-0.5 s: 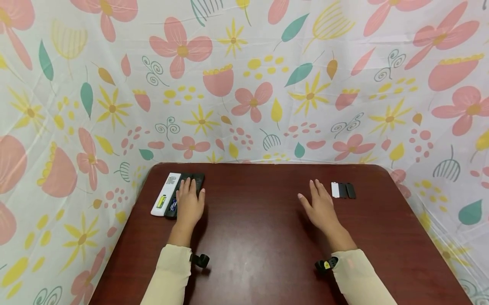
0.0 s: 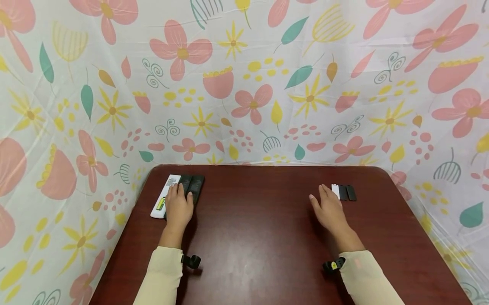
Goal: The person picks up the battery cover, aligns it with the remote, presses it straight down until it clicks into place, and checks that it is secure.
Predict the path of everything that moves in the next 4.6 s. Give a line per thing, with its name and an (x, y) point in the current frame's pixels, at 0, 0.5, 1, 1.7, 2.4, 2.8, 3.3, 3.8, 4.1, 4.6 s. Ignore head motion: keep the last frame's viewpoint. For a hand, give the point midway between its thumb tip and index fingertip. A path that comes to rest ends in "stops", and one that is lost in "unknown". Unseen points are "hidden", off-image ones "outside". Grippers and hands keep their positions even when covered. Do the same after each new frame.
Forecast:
white battery cover: (336, 191) (336, 191) (336, 191) (334, 189) (331, 191) (331, 191) (329, 192) (326, 193) stops
left hand: (193, 188) (180, 192) (172, 197) (169, 201) (168, 202) (169, 201) (168, 201) (164, 202) stops
right hand: (324, 190) (333, 192) (337, 193) (335, 199) (336, 197) (336, 197) (336, 198) (334, 198) stops

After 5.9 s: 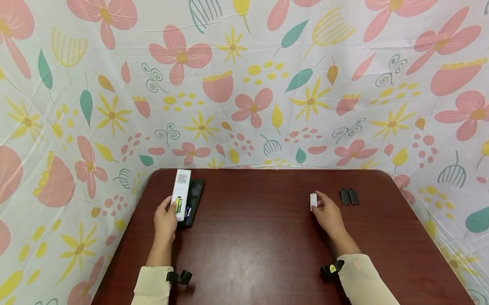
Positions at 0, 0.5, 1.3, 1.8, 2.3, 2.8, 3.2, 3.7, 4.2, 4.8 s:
white remote control: (180, 195) (195, 198) (214, 201) (221, 200) (230, 202) (241, 206) (244, 205) stops
white battery cover: (314, 201) (306, 202) (289, 205) (280, 206) (271, 208) (262, 209) (257, 210) (251, 211) (248, 215) (246, 217)
left hand: (180, 199) (194, 201) (214, 205) (222, 205) (231, 207) (242, 210) (246, 210) stops
right hand: (322, 198) (314, 199) (298, 203) (288, 204) (279, 206) (270, 207) (265, 207) (260, 207) (257, 210) (256, 212)

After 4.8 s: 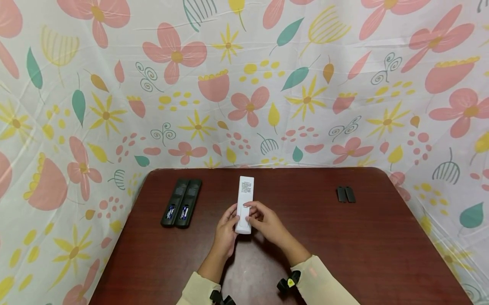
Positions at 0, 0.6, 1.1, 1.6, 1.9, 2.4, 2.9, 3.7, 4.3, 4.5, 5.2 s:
right hand: (253, 212) (254, 213) (259, 206) (261, 204) (261, 204) (261, 205) (262, 206) stops

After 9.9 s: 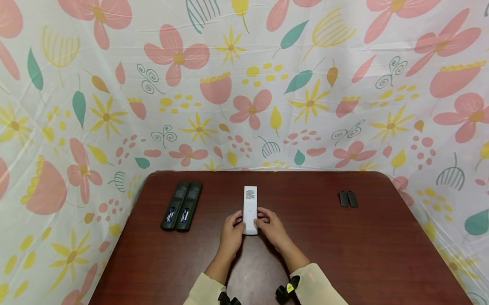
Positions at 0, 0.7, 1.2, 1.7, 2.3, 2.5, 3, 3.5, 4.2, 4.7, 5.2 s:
left hand: (251, 217) (244, 212) (238, 209) (232, 205) (222, 204) (218, 203) (210, 203) (204, 202) (195, 201) (187, 203) (179, 205)
right hand: (264, 214) (268, 209) (274, 207) (280, 206) (289, 204) (291, 203) (299, 201) (308, 199) (320, 196) (330, 195) (338, 194)

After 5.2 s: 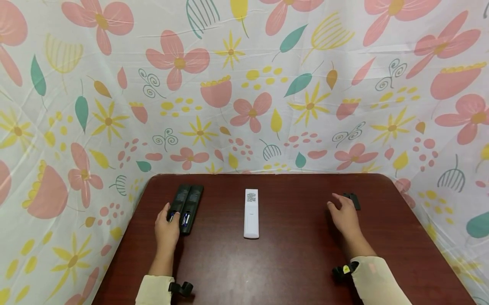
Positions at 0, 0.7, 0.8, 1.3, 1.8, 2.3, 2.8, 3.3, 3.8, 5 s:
black battery cover: (345, 195) (345, 195) (345, 195) (346, 200) (344, 200) (343, 200) (341, 199) (340, 201) stops
left hand: (180, 208) (175, 211) (175, 212) (176, 214) (177, 215) (179, 216) (179, 216) (175, 216) (172, 217) (168, 216)
right hand: (339, 197) (350, 198) (352, 198) (354, 201) (352, 203) stops

